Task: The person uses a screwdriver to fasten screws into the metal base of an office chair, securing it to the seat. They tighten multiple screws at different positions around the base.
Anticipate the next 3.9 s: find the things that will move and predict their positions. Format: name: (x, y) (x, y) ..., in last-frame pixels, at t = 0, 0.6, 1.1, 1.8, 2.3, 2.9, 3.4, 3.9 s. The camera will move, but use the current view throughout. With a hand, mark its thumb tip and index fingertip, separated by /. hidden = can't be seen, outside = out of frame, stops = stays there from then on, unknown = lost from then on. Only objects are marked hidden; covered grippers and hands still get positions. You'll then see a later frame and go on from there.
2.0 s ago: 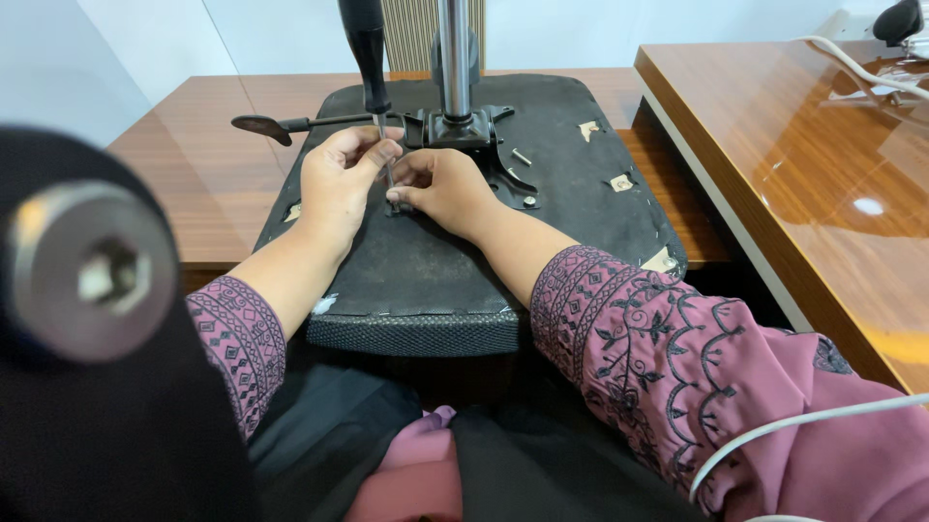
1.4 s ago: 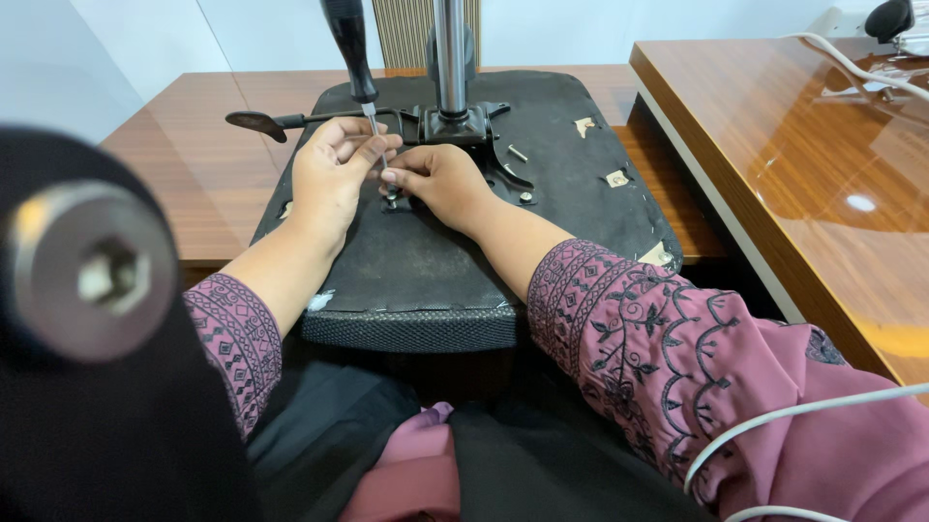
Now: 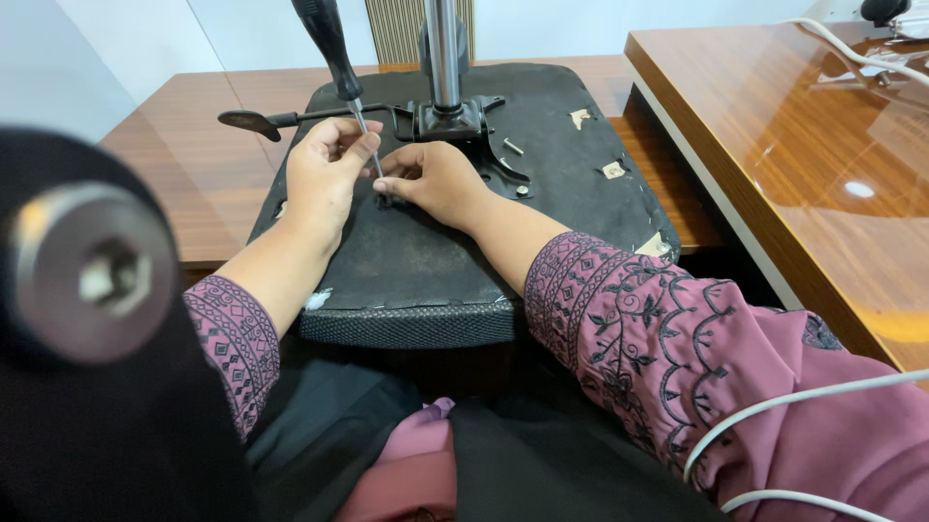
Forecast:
black-handled screwdriver: (343, 73) (339, 74) (317, 83) (291, 81) (278, 80) (396, 174) (391, 182) (430, 135)
left hand: (377, 133)/(378, 125) (384, 130)/(366, 135) (369, 129)/(383, 121) (349, 118)/(370, 112) (333, 114)/(364, 117) (361, 162)/(388, 145) (365, 177)/(380, 158) (387, 199)/(382, 186)
right hand: (378, 188)/(377, 177) (381, 189)/(381, 180) (386, 186)/(385, 174) (438, 120)/(414, 119) (478, 83)/(440, 104) (415, 162)/(418, 104) (399, 186)/(391, 159) (441, 141)/(439, 131)

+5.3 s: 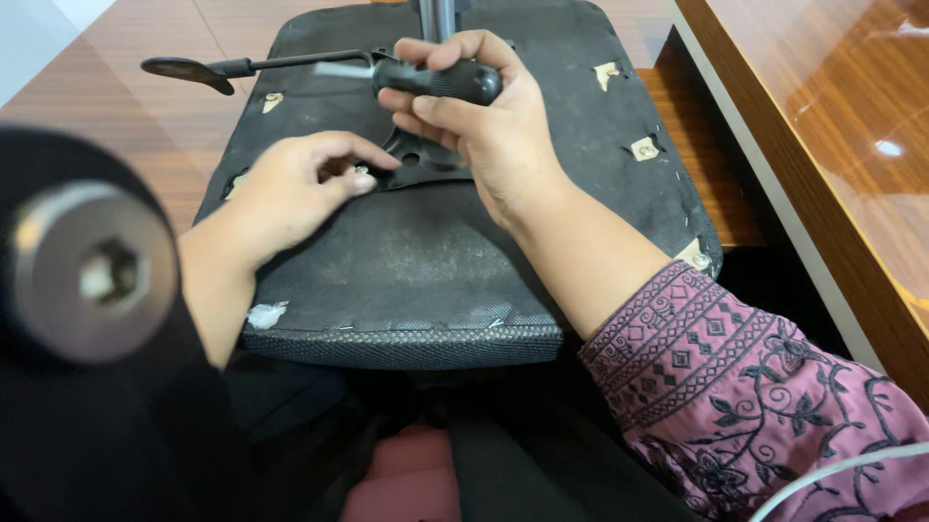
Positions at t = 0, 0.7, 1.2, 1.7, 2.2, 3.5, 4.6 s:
black-handled screwdriver: (409, 78) (417, 107) (424, 119) (423, 118) (422, 119) (397, 145) (396, 150)
left hand: (373, 186)/(387, 167) (381, 185)/(364, 173) (378, 186)/(367, 177) (377, 188)/(365, 178) (371, 189)/(365, 178) (357, 168)/(363, 151) (351, 181)/(361, 166)
right hand: (422, 102)/(439, 64) (441, 128)/(460, 82) (453, 142)/(488, 101) (451, 143)/(490, 107) (450, 146)/(489, 108) (420, 171)/(450, 127) (420, 177)/(451, 131)

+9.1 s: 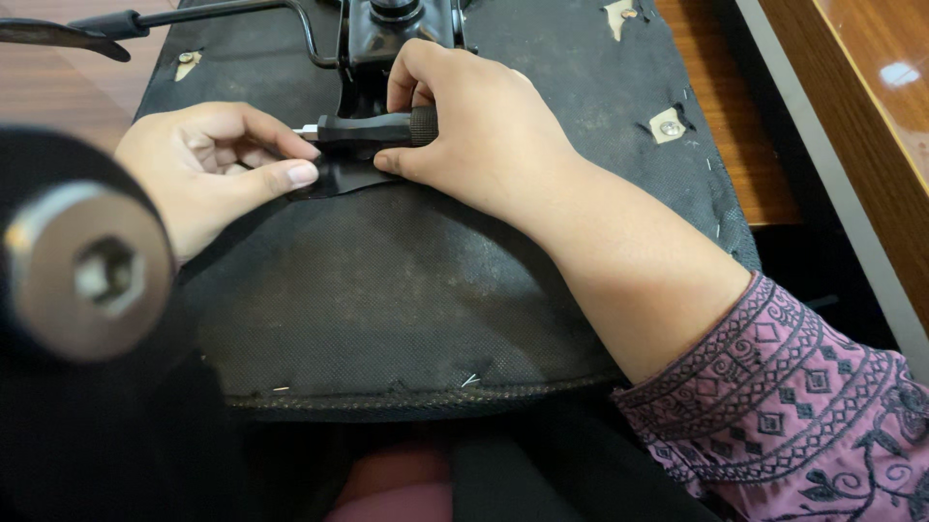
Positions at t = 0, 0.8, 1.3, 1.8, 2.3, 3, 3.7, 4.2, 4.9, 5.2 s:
black-handled screwdriver: (350, 132) (351, 132) (354, 133) (350, 121) (395, 75) (385, 71) (355, 66) (360, 57) (269, 3) outside
silver screw: (304, 176) (307, 180) (305, 175) (300, 170) (295, 164) (278, 167) (281, 150) hidden hidden hidden
left hand: (302, 173)/(305, 151) (292, 166)/(305, 147) (301, 155)/(321, 144) (308, 170)/(303, 156) (312, 177)/(306, 156) (291, 178)/(304, 143) (301, 171)/(272, 151) (267, 140)/(262, 130) (226, 144)/(223, 112) (215, 159)/(207, 130)
right hand: (387, 165)/(411, 111) (385, 162)/(403, 112) (393, 166)/(394, 116) (376, 145)/(397, 88) (416, 44)/(456, 35) (405, 42)/(449, 21) (353, 82)/outside (358, 77)/outside outside outside

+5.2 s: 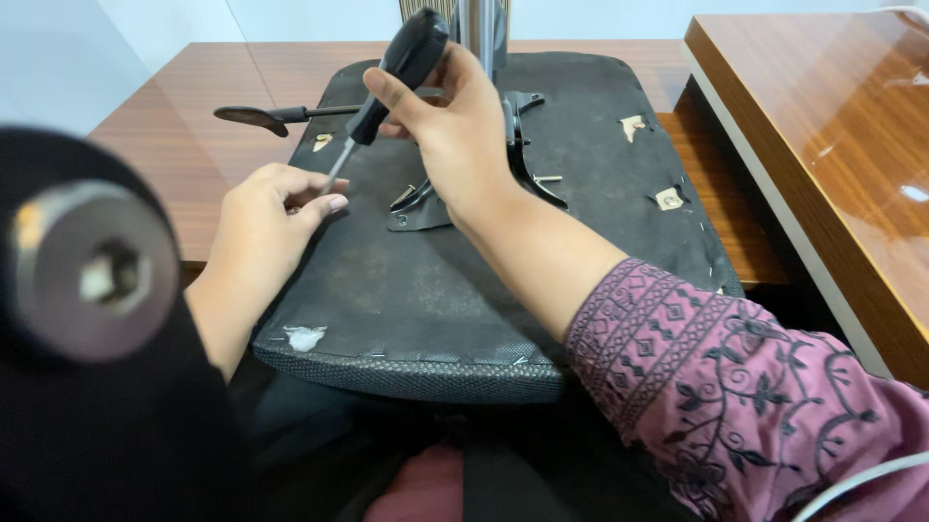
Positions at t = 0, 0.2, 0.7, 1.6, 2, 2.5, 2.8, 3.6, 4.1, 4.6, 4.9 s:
black-handled screwdriver: (379, 104) (376, 107) (359, 118) (307, 88) (314, 90) (287, 79) (273, 74) (269, 80) (274, 85) (262, 84) (264, 82)
left hand: (339, 202)/(338, 183) (304, 207)/(306, 189) (278, 227)/(282, 207) (291, 211)/(284, 199) (293, 213)/(285, 200) (295, 212)/(283, 201) (297, 211)/(285, 201) (292, 210)/(284, 203) (297, 213)/(282, 215) (296, 209)/(281, 207) (293, 212)/(284, 202)
right hand: (372, 76)/(397, 60) (368, 70)/(390, 57) (358, 82)/(379, 69) (290, 113)/(298, 94) (296, 129)/(312, 96) (279, 119)/(283, 101) (268, 108)/(272, 93) (255, 110)/(275, 81) (252, 113)/(280, 108) (246, 117)/(274, 116) (249, 110)/(267, 111)

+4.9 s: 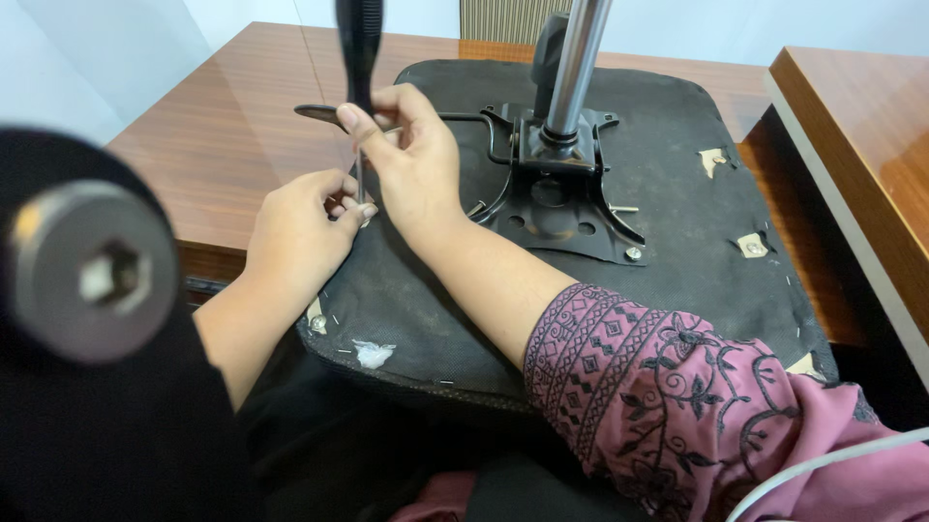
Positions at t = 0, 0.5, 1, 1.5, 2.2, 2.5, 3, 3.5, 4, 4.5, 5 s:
black-handled screwdriver: (359, 84) (375, 84) (428, 94) (449, 112) (462, 119) (470, 134) (463, 144) (454, 146) stops
left hand: (366, 212)/(358, 202) (371, 214)/(355, 208) (374, 212)/(360, 211) (356, 217)/(348, 208) (390, 220)/(378, 200) (393, 225)/(383, 203) (386, 221)/(384, 207) (372, 212)/(366, 200) (372, 204)/(363, 194) (369, 206)/(362, 198) (364, 206)/(358, 198)
right hand: (342, 112)/(357, 112) (378, 107)/(359, 99) (404, 102)/(426, 111) (405, 118)/(419, 108) (450, 94)/(453, 110) (462, 110)/(453, 129) (452, 125)/(446, 138) (415, 154)/(434, 148) (419, 163)/(431, 144) stops

